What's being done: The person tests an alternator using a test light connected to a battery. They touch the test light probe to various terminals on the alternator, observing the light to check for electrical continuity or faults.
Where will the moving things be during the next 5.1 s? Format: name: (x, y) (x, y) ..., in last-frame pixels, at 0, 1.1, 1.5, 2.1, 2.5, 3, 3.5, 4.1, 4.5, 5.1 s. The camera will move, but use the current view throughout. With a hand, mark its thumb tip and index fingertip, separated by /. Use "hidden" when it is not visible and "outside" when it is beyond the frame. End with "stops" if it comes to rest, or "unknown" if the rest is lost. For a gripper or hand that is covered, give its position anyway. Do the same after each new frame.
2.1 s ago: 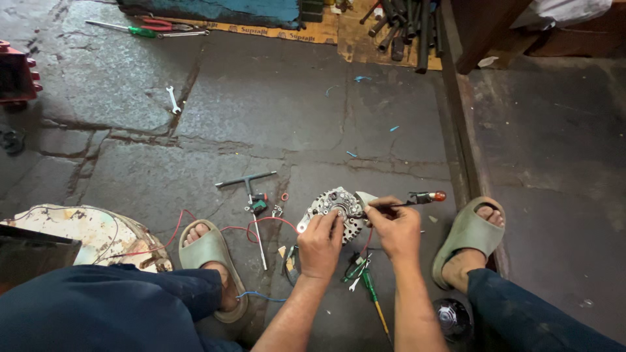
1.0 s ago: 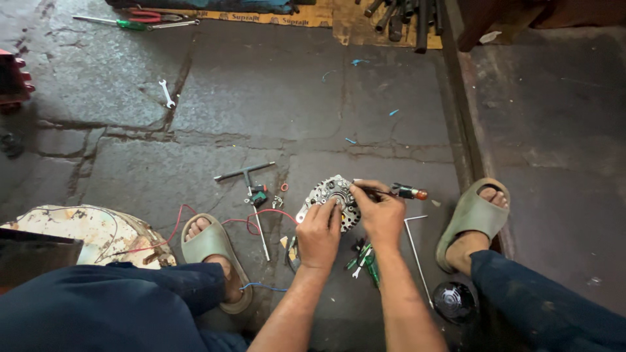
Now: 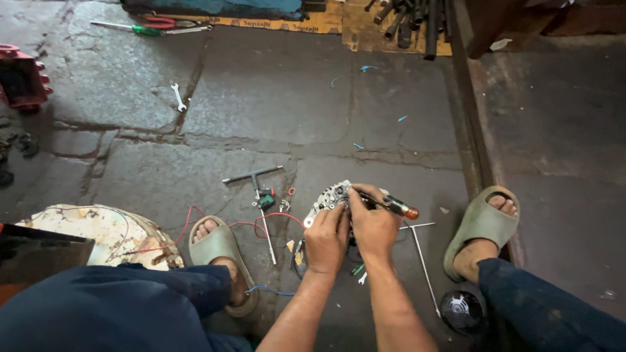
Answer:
test light with orange bulb: (395, 205) (398, 197) (400, 194) (402, 196) (416, 198) (402, 198) (404, 199) (405, 195) (397, 191) (392, 193)
red wire: (262, 218) (262, 218) (265, 233) stops
left hand: (345, 213)/(342, 204) (345, 219)/(342, 211) (323, 229)/(321, 230) (337, 227)/(325, 222) stops
right hand: (353, 192)/(356, 189) (352, 190)/(354, 187) (353, 188)/(355, 185) (354, 187)/(355, 184) (361, 186)/(363, 184) (356, 188)/(357, 184) (350, 194)/(353, 192) (352, 197)/(353, 194) (351, 201)/(352, 200) (346, 201)/(346, 197)

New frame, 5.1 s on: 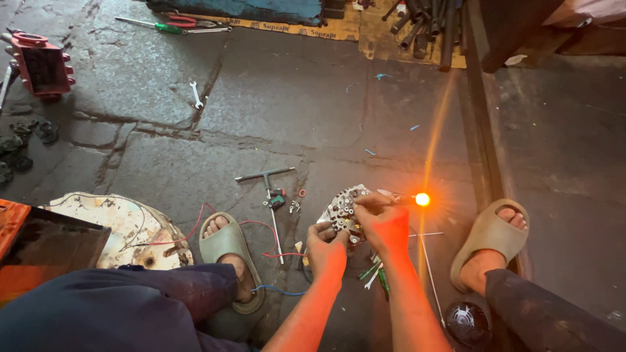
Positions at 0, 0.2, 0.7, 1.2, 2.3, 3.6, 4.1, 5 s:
test light with orange bulb: (404, 199) (414, 201) (409, 204) (407, 202) (410, 200) (625, 197) (499, 231) (360, 295)
red wire: (272, 231) (271, 231) (273, 231) (273, 230) (273, 228) (265, 235) (272, 242) (250, 234)
black wire: hidden hidden hidden hidden hidden (421, 254) (406, 289) (394, 269)
blue wire: (279, 290) (279, 290) (279, 290) (279, 290) (279, 290) (330, 281) (328, 291) (316, 292)
left hand: (346, 232)/(331, 223) (345, 232)/(330, 223) (346, 231)/(332, 223) (347, 232)/(331, 223) (345, 229)/(330, 221) (344, 233)/(328, 223) (332, 250)/(330, 257) (309, 236)/(307, 232)
right hand: (358, 205)/(357, 202) (363, 204)/(364, 201) (364, 199)/(364, 198) (360, 203)/(359, 202) (357, 208)/(357, 204) (479, 218)/(481, 207) (443, 268)/(442, 255) (396, 327)/(385, 317)

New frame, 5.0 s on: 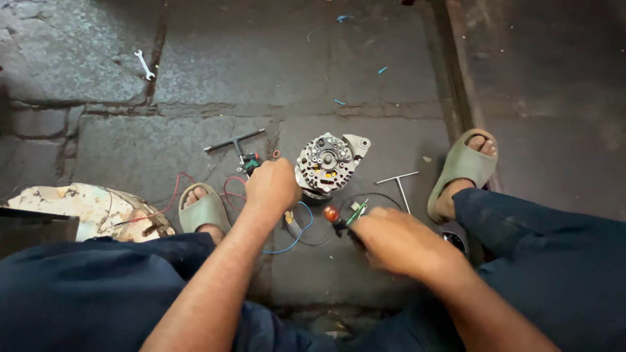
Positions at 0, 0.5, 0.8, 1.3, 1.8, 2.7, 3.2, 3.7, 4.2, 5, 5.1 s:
test light with orange bulb: (340, 224) (325, 210) (319, 204) (369, 178) (392, 161) (411, 168) (395, 188) (388, 184) stops
black wire: (370, 195) (381, 195) (379, 192) (327, 232) stops
left hand: (288, 182)/(285, 179) (304, 178)/(303, 175) (304, 175)/(302, 174) (301, 164)/(303, 168) (298, 165)/(300, 168) (307, 168)/(306, 174) (309, 170)/(300, 178) (308, 170)/(302, 175) stops
right hand: (376, 245)/(366, 239) (361, 225)/(358, 223) (352, 220)/(344, 215) (367, 206)/(362, 177) (374, 180)/(376, 176) (364, 174)/(366, 167) (344, 178)/(341, 167) (340, 173)/(336, 164) stops

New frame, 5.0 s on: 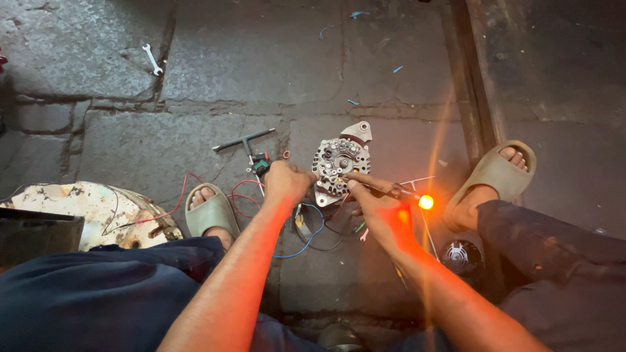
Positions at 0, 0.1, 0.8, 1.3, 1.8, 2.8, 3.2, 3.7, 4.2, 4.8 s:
test light with orange bulb: (404, 194) (405, 194) (403, 193) (404, 194) (405, 194) (404, 193) (405, 194) (406, 194) (408, 183) (434, 160)
right hand: (352, 184)/(347, 173) (352, 184)/(346, 172) (351, 184)/(347, 173) (351, 183)/(346, 174) (352, 183)/(346, 173) (353, 185)/(348, 175) (353, 184)/(347, 178) (351, 184)/(347, 176) (347, 178)/(344, 181) (377, 158)/(375, 170)

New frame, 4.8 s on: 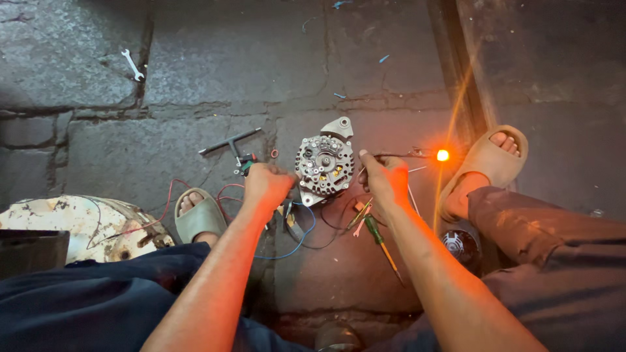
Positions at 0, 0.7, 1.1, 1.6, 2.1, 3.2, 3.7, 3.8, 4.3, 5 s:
test light with orange bulb: (421, 154) (427, 155) (424, 153) (426, 159) (426, 162) (424, 160) (426, 162) (425, 163) (427, 162) (331, 143)
red wire: (220, 193) (218, 201) (214, 201) (213, 201) (210, 202) (211, 203) (213, 201) (214, 201) (216, 197) (228, 198)
left hand: (297, 176)/(291, 183) (303, 179)/(294, 186) (303, 177)/(296, 183) (302, 177)/(294, 183) (303, 178)/(292, 182) (302, 177)/(295, 180) (303, 177)/(294, 183) (303, 177)/(295, 183) (298, 177)/(293, 185) (345, 187)/(349, 191)
right hand: (363, 154)/(362, 166) (368, 158)/(364, 163) (367, 165)/(364, 166) (367, 159)/(364, 165) (369, 160)/(364, 164) (368, 159)/(364, 166) (369, 159)/(363, 167) (368, 159)/(362, 167) (368, 159)/(363, 168) (327, 216)/(327, 206)

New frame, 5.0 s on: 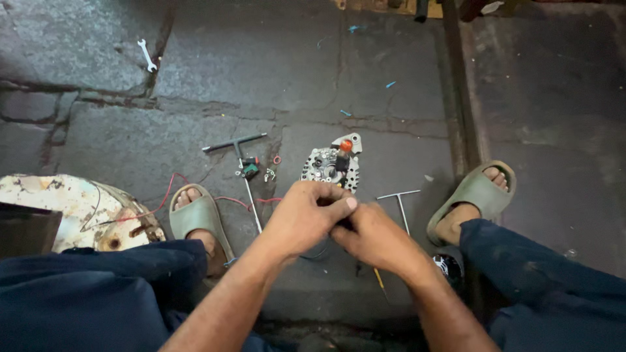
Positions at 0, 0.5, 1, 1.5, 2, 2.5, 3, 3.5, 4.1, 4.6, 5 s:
test light with orange bulb: (342, 159) (319, 169) (275, 136) (239, 136) (200, 136) (260, 146) (272, 141) (271, 139) (272, 139) (273, 139) (275, 134)
red wire: (245, 203) (253, 207) (317, 224) (309, 245) (313, 234) stops
black wire: hidden hidden (326, 253) (326, 253) (335, 209) (334, 226) (360, 217) (360, 209) (337, 219) (339, 218) (347, 211)
left hand: (352, 204)/(354, 208) (348, 202)/(354, 205) (308, 171)/(303, 152) (291, 153)/(271, 142) (261, 145)/(242, 143) (318, 188)/(286, 162) (323, 185)/(290, 160) stops
right hand: (331, 230)/(331, 220) (352, 214)/(350, 200) (369, 216)/(364, 216) (338, 231)/(334, 232) (350, 211)/(348, 208) (354, 205)/(352, 202) (365, 196)/(362, 195) (363, 186)/(364, 177) (363, 192)/(358, 187) (360, 208)/(358, 203) (356, 228)/(350, 220)

